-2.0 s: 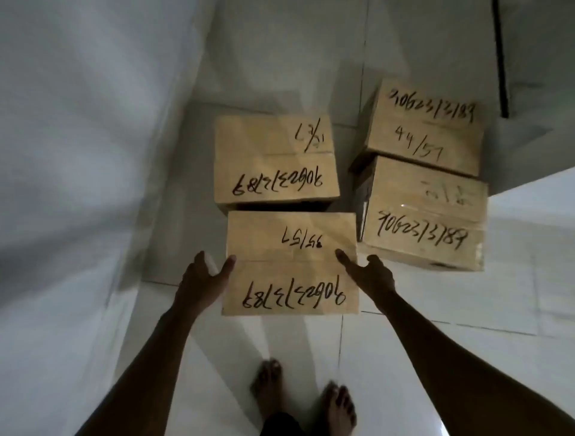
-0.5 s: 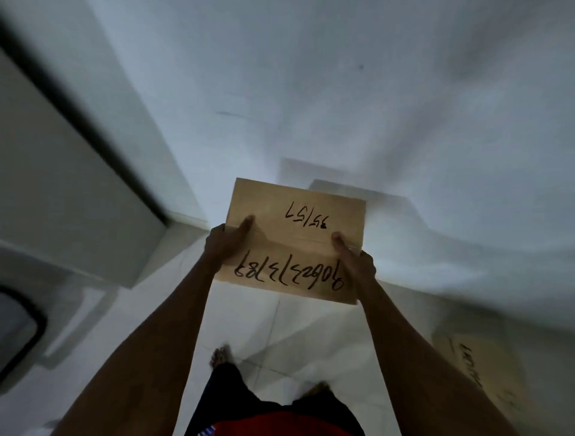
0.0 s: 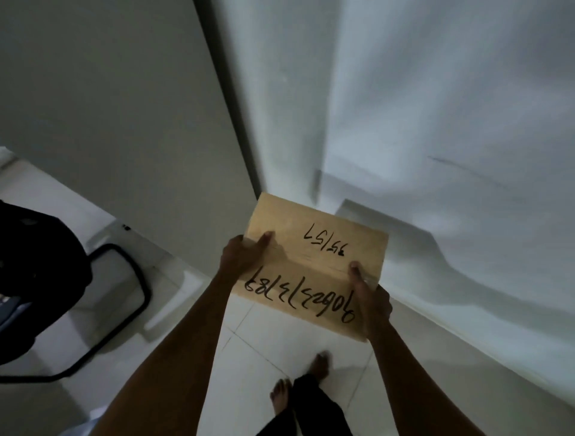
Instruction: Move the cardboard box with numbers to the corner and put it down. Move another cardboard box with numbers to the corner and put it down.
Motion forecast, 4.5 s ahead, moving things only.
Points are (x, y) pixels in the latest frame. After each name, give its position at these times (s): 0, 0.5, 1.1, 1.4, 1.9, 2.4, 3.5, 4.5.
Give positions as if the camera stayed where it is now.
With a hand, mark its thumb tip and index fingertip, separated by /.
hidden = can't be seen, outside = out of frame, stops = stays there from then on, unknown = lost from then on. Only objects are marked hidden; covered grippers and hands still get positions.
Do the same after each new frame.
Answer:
cardboard box marked 35/57: (311, 266) (296, 272) (291, 258) (283, 254) (264, 240) stops
left hand: (273, 231)/(257, 245) (265, 230)/(254, 235) (271, 256)/(266, 234) (274, 251)/(272, 233) (389, 302)/(393, 274) outside outside outside/(527, 357)
right hand: (355, 262)/(354, 286) (306, 252)/(307, 266) (299, 251)/(299, 260) (307, 251)/(315, 263) (452, 371)/(471, 391) outside outside outside

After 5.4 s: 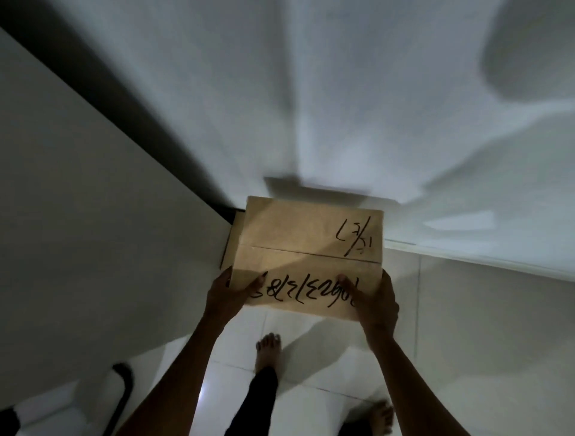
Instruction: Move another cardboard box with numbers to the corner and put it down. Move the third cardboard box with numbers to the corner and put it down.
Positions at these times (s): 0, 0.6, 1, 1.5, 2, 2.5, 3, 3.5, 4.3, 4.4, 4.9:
cardboard box marked 15/57: (309, 256) (271, 238) (266, 236) stops
left hand: (267, 279)/(253, 269) (236, 253)/(220, 241) (236, 259)/(223, 240) (297, 274)/(287, 245) outside outside outside outside outside outside outside
right hand: (341, 275)/(370, 266) (286, 252)/(310, 247) (280, 250)/(308, 244) (378, 299)/(405, 296) outside unknown

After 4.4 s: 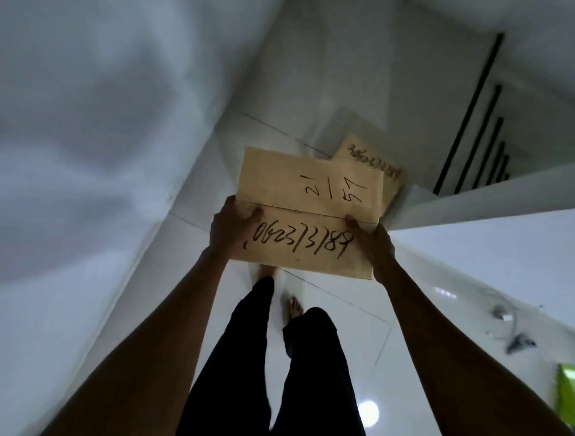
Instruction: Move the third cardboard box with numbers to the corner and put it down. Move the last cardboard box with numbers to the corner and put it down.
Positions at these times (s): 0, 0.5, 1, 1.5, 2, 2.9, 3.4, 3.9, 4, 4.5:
cardboard box marked 21/57: (307, 212) (128, 381) outside outside outside outside stops
left hand: (263, 205)/(241, 203) outside outside outside outside outside outside (218, 365)/(209, 311) (249, 310)/(238, 264) (331, 175)/(318, 156)
right hand: (348, 215)/(363, 222) (147, 375)/(198, 328) outside outside (74, 418)/(93, 398) outside outside (323, 369)/(360, 345) (344, 323)/(378, 309) (378, 190)/(394, 199)

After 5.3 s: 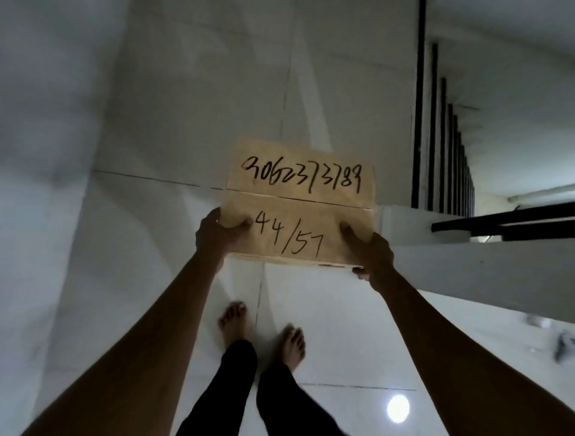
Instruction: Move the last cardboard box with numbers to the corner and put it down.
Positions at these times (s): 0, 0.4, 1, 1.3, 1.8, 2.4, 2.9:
cardboard box marked 44/57: (299, 202) (93, 191) hidden hidden outside outside outside

